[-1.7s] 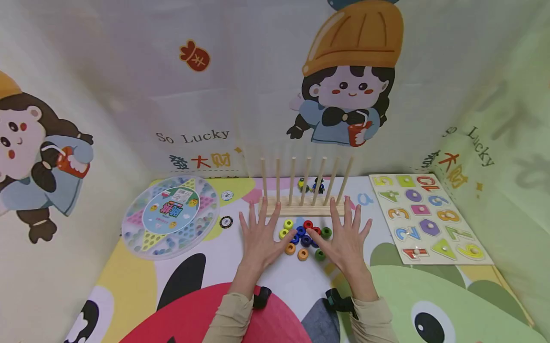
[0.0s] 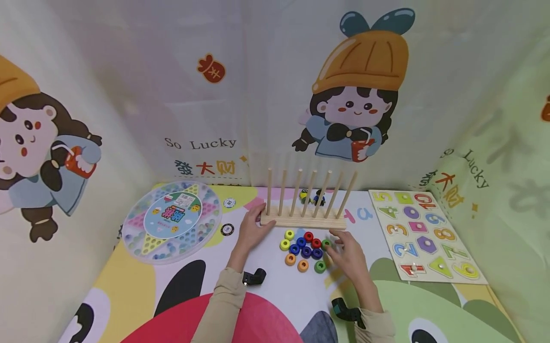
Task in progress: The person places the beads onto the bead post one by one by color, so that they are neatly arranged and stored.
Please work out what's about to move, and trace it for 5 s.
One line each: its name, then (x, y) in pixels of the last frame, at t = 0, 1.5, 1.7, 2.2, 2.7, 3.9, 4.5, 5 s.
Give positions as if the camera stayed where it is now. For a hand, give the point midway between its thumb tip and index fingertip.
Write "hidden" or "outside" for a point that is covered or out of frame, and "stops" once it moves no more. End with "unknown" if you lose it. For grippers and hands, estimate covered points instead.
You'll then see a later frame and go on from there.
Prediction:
green bead: (326, 244) (277, 170) (274, 167) (273, 167) (273, 169) (267, 213) stops
right hand: (328, 241) (273, 171) (271, 166) (268, 167) (268, 168) (290, 180) (322, 241) (320, 270)

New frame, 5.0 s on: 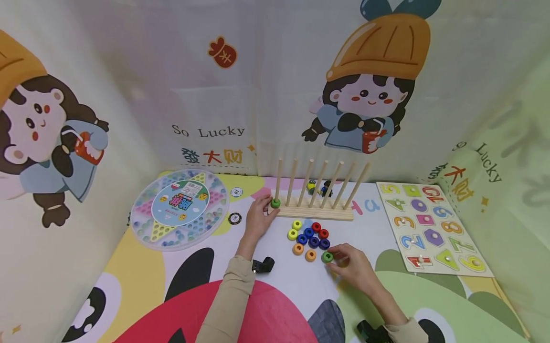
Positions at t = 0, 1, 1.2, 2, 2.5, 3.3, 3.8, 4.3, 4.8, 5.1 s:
green bead: (327, 257) (308, 216) (298, 197) (281, 158) (276, 200) stops
red bead: (323, 233) (323, 233) (323, 233) (323, 233) (323, 233) (325, 233) (326, 232) (325, 222) (313, 191) (305, 172)
right hand: (329, 262) (307, 218) (297, 198) (279, 158) (293, 173) (323, 233) (327, 235) (326, 224) (314, 194) (305, 174)

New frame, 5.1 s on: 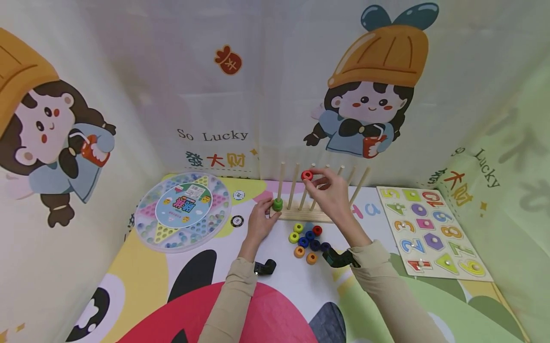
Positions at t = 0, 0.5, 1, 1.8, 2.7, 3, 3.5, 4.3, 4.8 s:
red bead: (307, 175) (299, 161) (289, 207) stops
red bead: (317, 231) (317, 231) (317, 231) (317, 230) (315, 209) (309, 190) (301, 161) (289, 202) (289, 202)
right hand: (307, 177) (299, 160) (304, 172) (319, 225) (315, 210) (309, 191) (301, 162) (299, 175) (312, 215)

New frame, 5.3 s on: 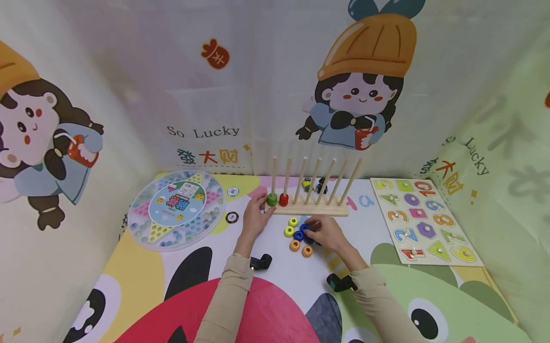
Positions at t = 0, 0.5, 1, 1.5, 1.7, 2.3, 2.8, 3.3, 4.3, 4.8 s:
blue bead: (304, 229) (303, 226) (306, 195) (309, 158) (305, 157) (295, 202) stops
blue bead: (298, 235) (298, 235) (298, 235) (298, 235) (298, 235) (298, 235) (298, 235) (298, 236) (303, 206) (311, 161)
right hand: (304, 230) (302, 226) (306, 195) (309, 158) (306, 156) (310, 172) (308, 205) (301, 235) (303, 208) (312, 162)

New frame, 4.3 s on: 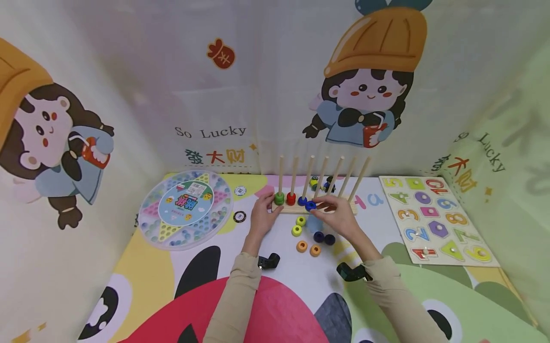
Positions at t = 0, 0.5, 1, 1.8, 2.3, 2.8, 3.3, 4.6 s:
blue bead: (310, 205) (318, 159) (310, 168) (303, 196) stops
yellow bead: (301, 221) (301, 221) (301, 221) (301, 221) (300, 221) (301, 220) (314, 203) (313, 201)
right hand: (311, 208) (319, 161) (315, 155) (306, 204) (300, 222) (301, 221) (313, 205) (328, 154)

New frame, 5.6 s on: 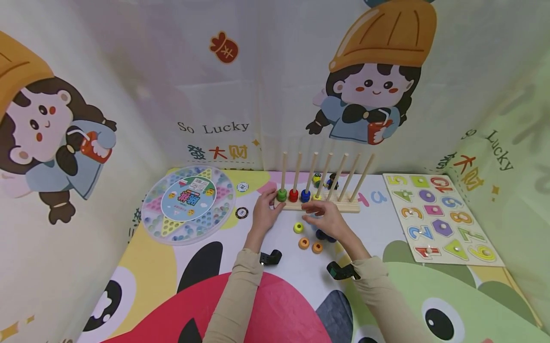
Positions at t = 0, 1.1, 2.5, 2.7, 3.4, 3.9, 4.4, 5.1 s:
yellow bead: (298, 228) (305, 217) (334, 151) (331, 150) (318, 195) stops
right hand: (303, 214) (305, 219) (335, 151) (333, 150) (333, 172) (329, 207) (325, 229) (322, 229)

